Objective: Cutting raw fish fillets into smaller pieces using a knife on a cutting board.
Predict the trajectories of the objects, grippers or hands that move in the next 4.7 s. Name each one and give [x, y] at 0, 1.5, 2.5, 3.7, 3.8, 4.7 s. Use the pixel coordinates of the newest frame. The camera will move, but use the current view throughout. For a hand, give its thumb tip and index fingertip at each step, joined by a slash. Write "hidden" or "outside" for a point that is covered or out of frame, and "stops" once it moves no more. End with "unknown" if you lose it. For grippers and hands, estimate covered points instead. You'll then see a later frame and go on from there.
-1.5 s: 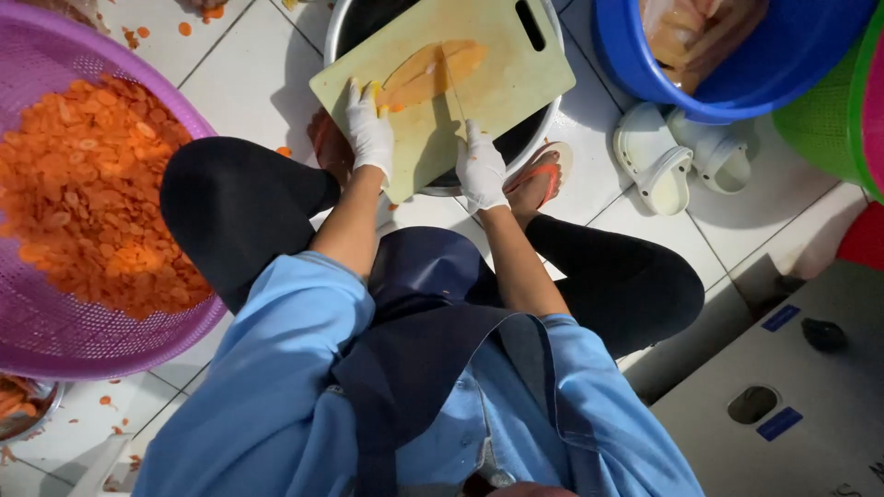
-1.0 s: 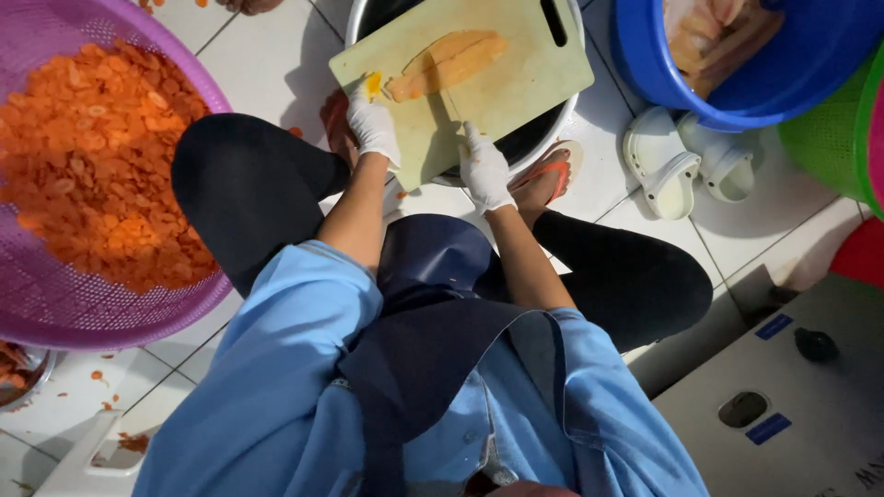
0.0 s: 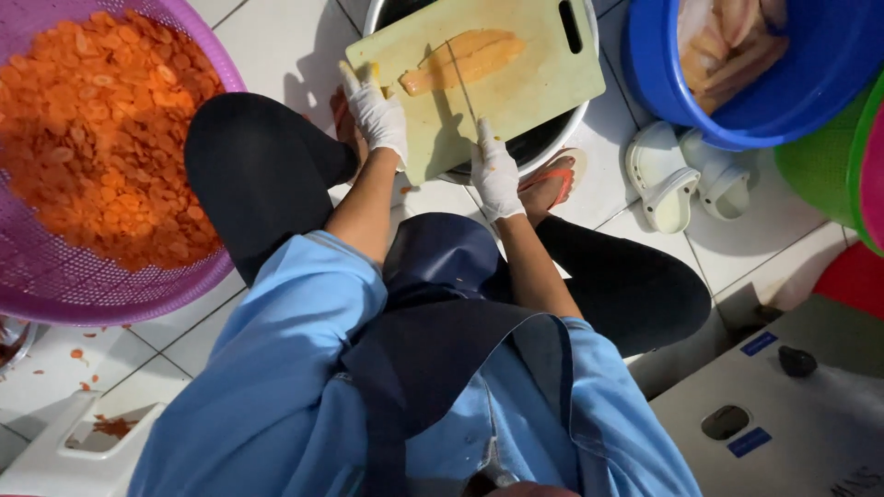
kitchen knife: [467, 99] [458, 91] [459, 86] [464, 88] [468, 103] [494, 78]
left hand: [376, 77]/[345, 63] [384, 104]/[348, 73] [342, 80]/[370, 67] [409, 95]/[366, 64] [355, 73]/[378, 66] [400, 84]/[372, 77]
right hand: [472, 149]/[482, 121] [464, 145]/[471, 106] [464, 144]/[471, 105] [469, 142]/[477, 106] [471, 155]/[480, 121] [493, 139]/[504, 95]

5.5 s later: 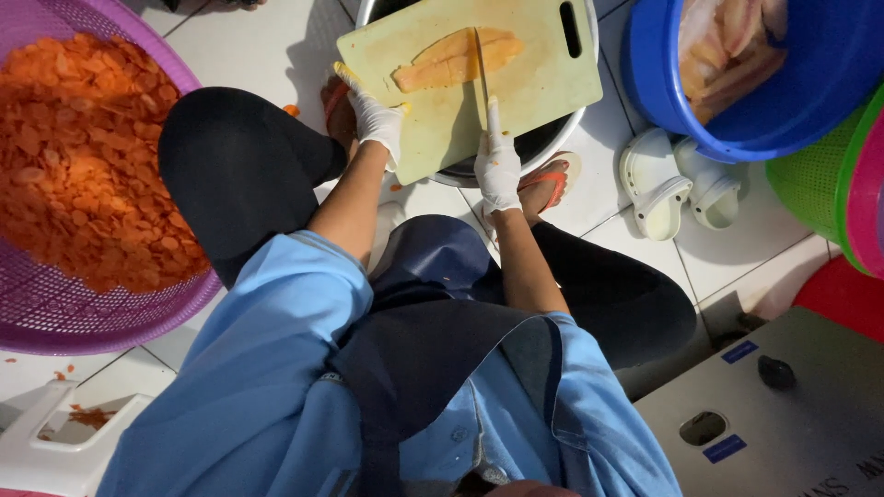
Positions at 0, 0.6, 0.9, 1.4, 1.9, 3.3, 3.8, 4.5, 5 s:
kitchen knife: [485, 84] [484, 85] [478, 61] [476, 76] [483, 127] [478, 141] [464, 135] [454, 123] [467, 111]
left hand: [341, 80]/[363, 76] [337, 81]/[368, 75] [338, 81]/[365, 65] [342, 83]/[364, 74] [341, 86]/[356, 79] [404, 84]/[394, 54] [415, 91]/[398, 48] [427, 85]/[429, 38] [422, 79]/[432, 48]
right hand: [484, 140]/[494, 102] [484, 142]/[494, 103] [477, 119]/[486, 78] [476, 134]/[486, 90] [484, 173]/[489, 132] [483, 174]/[487, 168] [469, 161]/[463, 166] [459, 153]/[467, 143] [465, 155]/[476, 145]

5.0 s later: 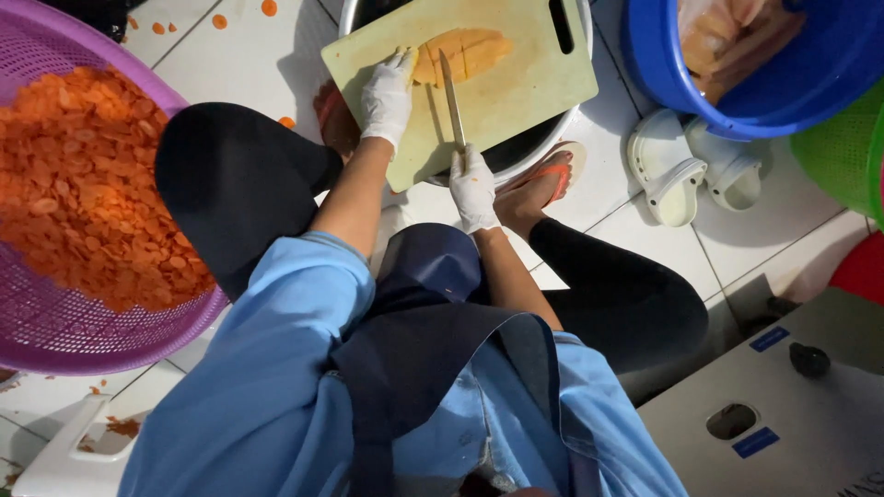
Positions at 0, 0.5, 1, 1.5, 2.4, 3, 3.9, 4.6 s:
kitchen knife: [454, 110] [440, 98] [435, 95] [438, 121] [439, 113] [467, 108] [466, 112] [449, 118]
left hand: [408, 82]/[416, 49] [407, 83]/[413, 51] [408, 84]/[412, 55] [402, 78]/[407, 56] [388, 13]/outside [432, 90]/[427, 31] [439, 89]/[433, 31] [421, 77]/[429, 35]
right hand: [456, 155]/[467, 144] [445, 144]/[451, 136] [440, 139]/[445, 135] [442, 159]/[446, 154] [445, 152]/[447, 152] [470, 149]/[475, 146] [472, 163]/[477, 161] [460, 155]/[464, 149]

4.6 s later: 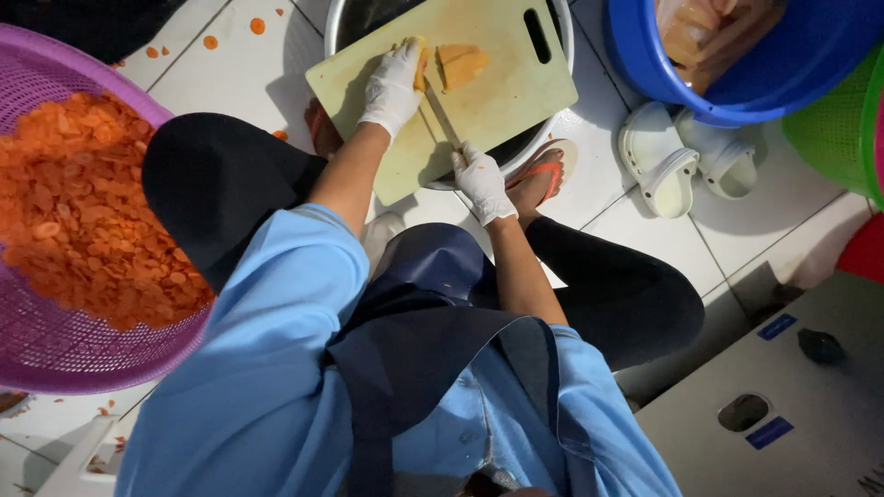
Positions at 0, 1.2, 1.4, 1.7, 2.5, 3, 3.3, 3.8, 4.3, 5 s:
kitchen knife: [443, 121] [474, 123] [472, 115] [486, 90] [684, 68] [680, 89] [700, 92] [654, 70] [615, 82] [619, 73]
pale green cutting board: [441, 88] [441, 88] [441, 88] [441, 88] [459, 93] [467, 91] [472, 92] [505, 102] [496, 86] [505, 78]
blue plastic basin: [742, 22] [742, 22] [742, 22] [742, 22] [750, 81] [723, 94] [744, 96] [795, 99] [742, 101] [740, 100]
orange fish fillet: [461, 65] [467, 61] [461, 54] [450, 9] outside stops
left hand: [414, 83]/[420, 41] [447, 84]/[453, 35] [446, 81]/[450, 27] [429, 21]/outside [449, 115]/[452, 66] [451, 113]/[454, 64] [470, 100]/[472, 57] [596, 99]/[624, 64] [566, 129]/[588, 98] [564, 130]/[586, 99]
right hand: [456, 158]/[460, 151] [484, 142]/[473, 149] [479, 143]/[475, 144] [496, 133]/[492, 134] [662, 92]/[668, 93] [665, 127]/[664, 118] [692, 138]/[688, 134] [653, 102]/[649, 100] [608, 110]/[616, 108] [613, 102]/[617, 102]

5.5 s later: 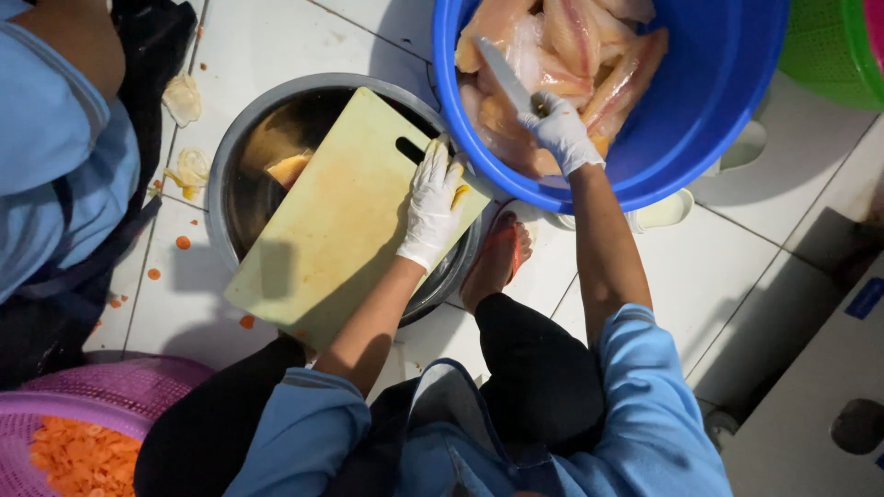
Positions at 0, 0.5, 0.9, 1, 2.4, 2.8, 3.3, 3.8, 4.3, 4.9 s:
kitchen knife: [510, 80] [501, 81] [497, 69] [496, 68] [611, 46] [612, 52] [610, 49] [610, 54] [589, 46] [594, 63]
pink fish fillet: [570, 33] [570, 33] [570, 33] [570, 33] [570, 33] [570, 33] [570, 33] [574, 37] [562, 32] [533, 46]
left hand: [463, 193]/[459, 161] [461, 193]/[459, 163] [461, 193]/[458, 164] [461, 193]/[458, 164] [457, 193]/[459, 154] [458, 194]/[462, 148] [460, 195]/[462, 154] [459, 200]/[464, 156] [456, 200]/[461, 162] [447, 179]/[451, 145]
right hand: [525, 118]/[531, 103] [515, 116]/[521, 104] [511, 106]/[521, 96] [509, 103]/[522, 90] [614, 80]/[621, 63] [612, 82]/[620, 67] [614, 82]/[621, 60] [607, 82]/[613, 67] [599, 79]/[603, 60] [607, 101]/[611, 81]

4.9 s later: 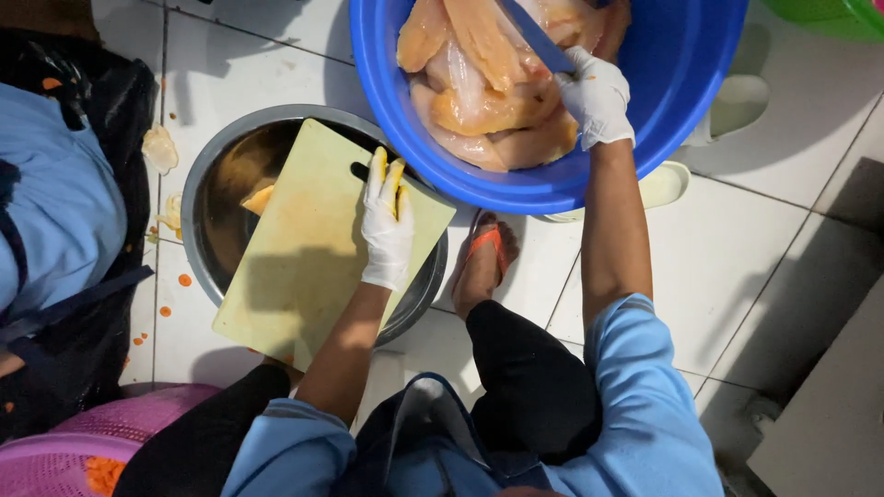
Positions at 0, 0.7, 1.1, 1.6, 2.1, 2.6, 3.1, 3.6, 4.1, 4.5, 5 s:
kitchen knife: [543, 44] [542, 40] [535, 39] [491, 31] [585, 21] [582, 25] [598, 29] outside [237, 237] [201, 281] [265, 256]
pink fish fillet: [486, 37] [486, 37] [486, 37] [465, 61] [469, 68] [477, 68] [503, 66] [291, 175] [180, 339] [78, 417] [78, 417]
left hand: [405, 193]/[401, 160] [400, 195]/[392, 162] [402, 198]/[396, 165] [399, 199]/[389, 163] [436, 79]/[438, 46] [459, 64]/[472, 41] [476, 76]/[481, 73] [367, 159]/[391, 158] [261, 294]/[264, 299] [243, 298]/[224, 288] [279, 277]/[257, 265]
right hand: [564, 80]/[565, 58] [559, 76]/[558, 57] [552, 67]/[550, 47] [527, 49]/[524, 35] [584, 50]/[594, 25] [584, 61]/[592, 38] [601, 64]/[607, 40] [595, 23]/outside [254, 241]/[198, 219] [229, 298]/[205, 274] [310, 282]/[276, 258]

